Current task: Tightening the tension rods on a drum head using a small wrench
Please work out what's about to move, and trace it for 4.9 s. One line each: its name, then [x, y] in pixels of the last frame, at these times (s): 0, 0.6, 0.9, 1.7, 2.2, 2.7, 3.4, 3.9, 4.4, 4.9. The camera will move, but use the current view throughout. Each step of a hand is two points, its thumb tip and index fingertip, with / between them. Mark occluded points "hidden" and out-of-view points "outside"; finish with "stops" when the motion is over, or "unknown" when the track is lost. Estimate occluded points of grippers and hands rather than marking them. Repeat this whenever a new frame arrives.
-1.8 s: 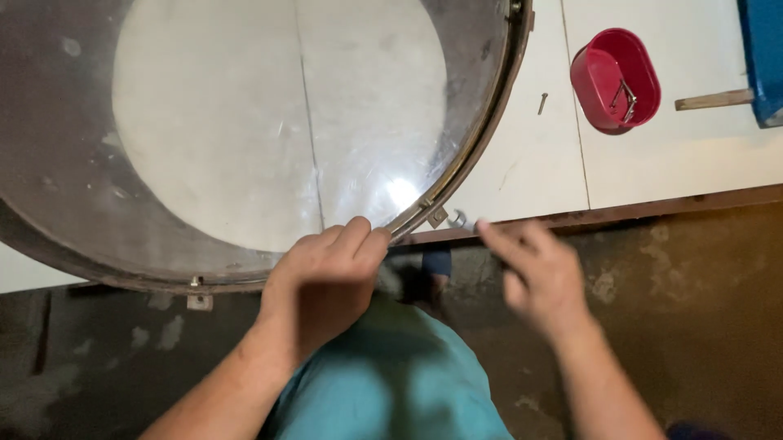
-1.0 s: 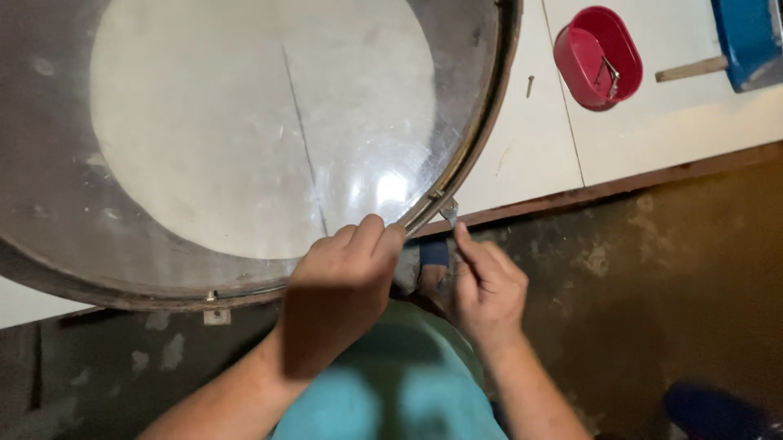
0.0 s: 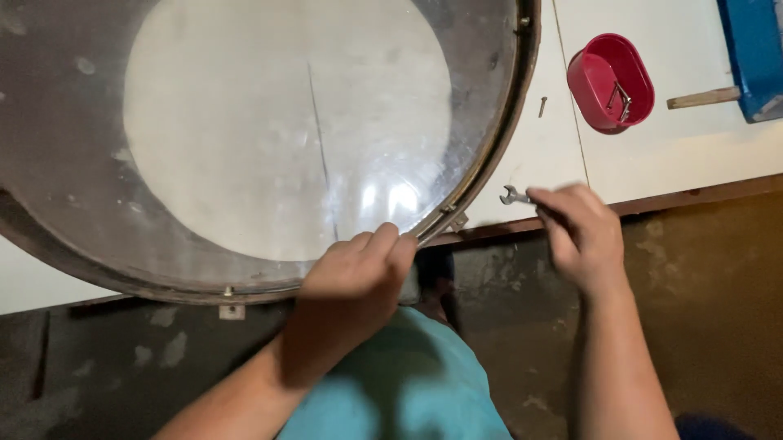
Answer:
small silver wrench: [520, 197] [452, 243] [463, 231] [473, 238] [455, 241] [491, 186] [457, 241] [476, 199] [476, 237] [464, 238]
left hand: [393, 257]/[395, 260] [388, 265]/[395, 267] [392, 266]/[395, 267] [386, 260]/[399, 249] [387, 251]/[401, 243] [388, 249]/[401, 250] stops
right hand: [537, 213]/[524, 195] [449, 270]/[460, 247] [475, 267]/[467, 237] [492, 266]/[483, 237] [459, 263]/[462, 239] [501, 206]/[504, 183] [462, 264]/[463, 237] [496, 226]/[481, 198] [488, 253]/[481, 232] [471, 254]/[469, 238]

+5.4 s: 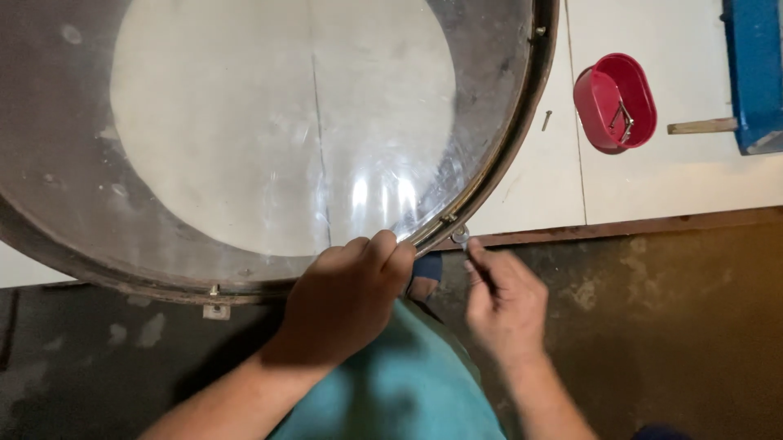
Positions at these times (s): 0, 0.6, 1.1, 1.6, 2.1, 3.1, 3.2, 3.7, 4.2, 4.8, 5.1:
small silver wrench: [465, 243] [495, 235] [471, 252] [453, 250] [471, 223] [457, 249] [458, 248] [492, 213] [476, 247] [461, 261] [471, 249]
left hand: [405, 269]/[397, 264] [400, 267]/[401, 262] [398, 274]/[393, 275] [391, 267]/[407, 250] [383, 274]/[401, 256] [405, 257]/[422, 230] [383, 270]/[400, 252] [359, 256]/[372, 276] [396, 264]/[371, 282] [400, 268]/[376, 279] [400, 268]/[378, 276]
right hand: [478, 272]/[470, 250] [509, 251]/[502, 232] [479, 269]/[476, 254] [450, 263]/[458, 261] [486, 222]/[471, 212] [452, 257]/[461, 260] [459, 258]/[464, 259] [501, 217]/[507, 200] [493, 283]/[488, 248] [463, 287]/[469, 262] [483, 271]/[479, 251]

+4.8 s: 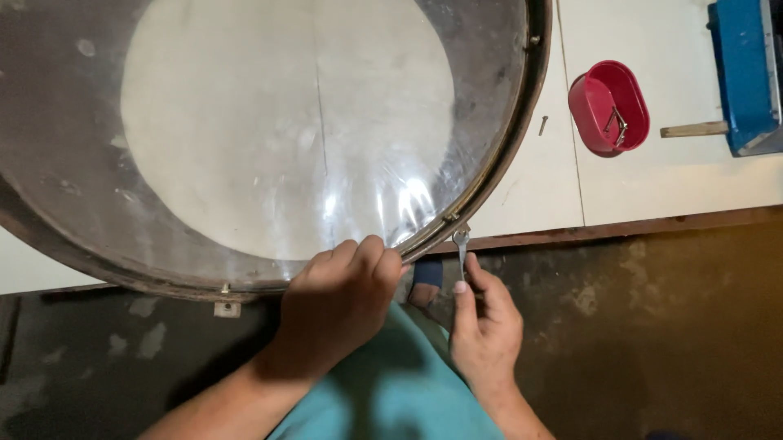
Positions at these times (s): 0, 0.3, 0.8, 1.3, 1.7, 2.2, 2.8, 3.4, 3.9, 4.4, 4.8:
small silver wrench: [462, 259] [472, 248] [509, 219] [473, 246] [462, 246] [485, 212] [475, 247] [468, 241] [509, 214] [467, 247] [471, 230]
right hand: [465, 285]/[470, 260] [484, 270]/[479, 250] [548, 243]/[519, 217] [491, 279]/[481, 255] [460, 273]/[464, 251] [511, 214]/[494, 204] [492, 268]/[484, 254] [475, 268]/[473, 246] [531, 228]/[517, 216] [467, 268]/[469, 251] [491, 260]/[481, 241]

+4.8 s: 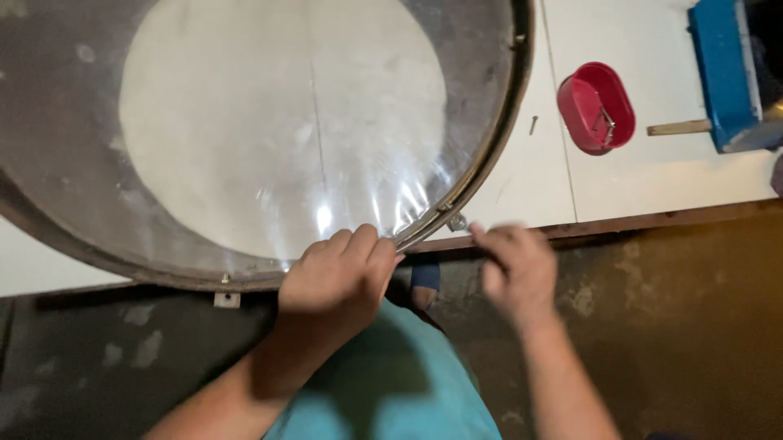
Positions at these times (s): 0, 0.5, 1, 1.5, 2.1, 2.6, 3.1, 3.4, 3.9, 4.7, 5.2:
small silver wrench: [464, 225] [489, 220] [463, 233] [467, 219] [476, 233] [449, 241] [473, 207] [487, 225] [454, 234] [503, 208] [463, 235]
left hand: [387, 245]/[373, 270] [393, 252]/[377, 274] [395, 248]/[377, 267] [390, 243]/[375, 266] [395, 257]/[377, 268] [388, 257]/[372, 272] [396, 257]/[379, 273] [396, 261]/[375, 273] [399, 256]/[379, 266] [393, 249]/[379, 267] [402, 250]/[383, 262]
right hand: [484, 254]/[473, 235] [517, 243]/[500, 223] [464, 251]/[466, 236] [488, 241]/[474, 224] [488, 250]/[482, 234] [445, 251]/[452, 238] [497, 234]/[478, 205] [499, 242]/[493, 225] [450, 246]/[456, 238] [521, 225]/[508, 207] [461, 242]/[466, 233]

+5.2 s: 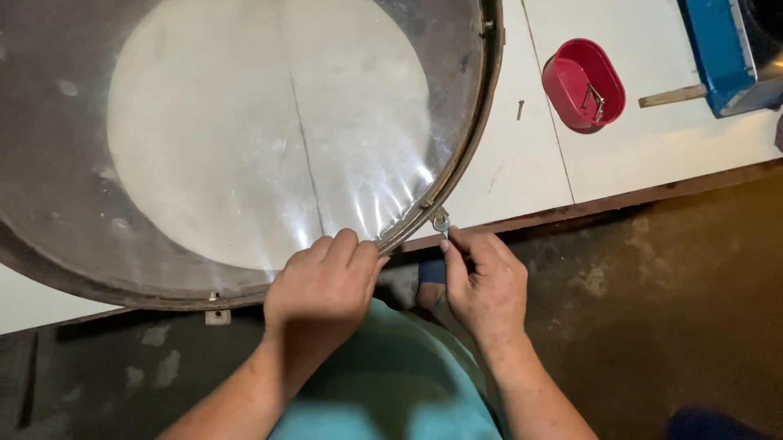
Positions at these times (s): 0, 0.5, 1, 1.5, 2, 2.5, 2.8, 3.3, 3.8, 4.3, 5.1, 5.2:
small silver wrench: [445, 233] [449, 221] [467, 220] [445, 229] [455, 201] [493, 241] [463, 274] [456, 276] [436, 264] [430, 259] [489, 218] [487, 226]
left hand: [377, 257]/[360, 270] [357, 261]/[354, 280] [367, 263]/[354, 284] [373, 257]/[357, 277] [371, 254]/[354, 278] [375, 265]/[356, 278] [378, 267]/[359, 271] [376, 273]/[360, 271] [378, 266]/[357, 276] [379, 258]/[357, 277] [371, 269]/[353, 277] [372, 269]/[355, 281]
right hand: [444, 240]/[448, 232] [461, 235]/[453, 221] [488, 234]/[474, 215] [451, 242]/[451, 224] [473, 246]/[449, 208] [492, 262]/[483, 251] [464, 301]/[453, 295] [456, 302]/[445, 299] [434, 297]/[425, 287] [423, 297]/[411, 279] [510, 200]/[499, 206] [513, 240]/[498, 231]

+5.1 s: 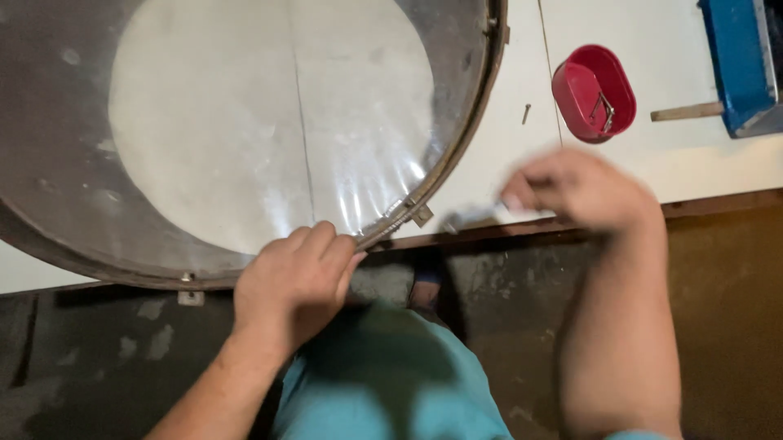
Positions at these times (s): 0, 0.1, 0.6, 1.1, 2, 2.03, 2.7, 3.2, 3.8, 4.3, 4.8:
small silver wrench: [483, 214] [480, 222] [439, 258] [427, 250] [455, 235] [452, 236] [434, 238] [449, 196] [450, 230] [432, 233] [456, 191]
left hand: [356, 254]/[337, 260] [357, 254]/[338, 264] [359, 246]/[338, 262] [354, 243]/[337, 263] [333, 257]/[331, 270] [334, 257]/[331, 270] [351, 239]/[333, 264] [357, 246]/[341, 265] [343, 257]/[334, 265] [351, 240]/[333, 265] [361, 251]/[340, 264]
right hand: [505, 197]/[494, 203] [504, 238]/[490, 228] [442, 289]/[448, 253] [424, 280]/[434, 244] [476, 257]/[464, 233] [473, 259]/[461, 234] [445, 280]/[439, 249] [498, 192]/[454, 185] [484, 263]/[461, 239] [443, 281]/[438, 243] [500, 194]/[464, 183]

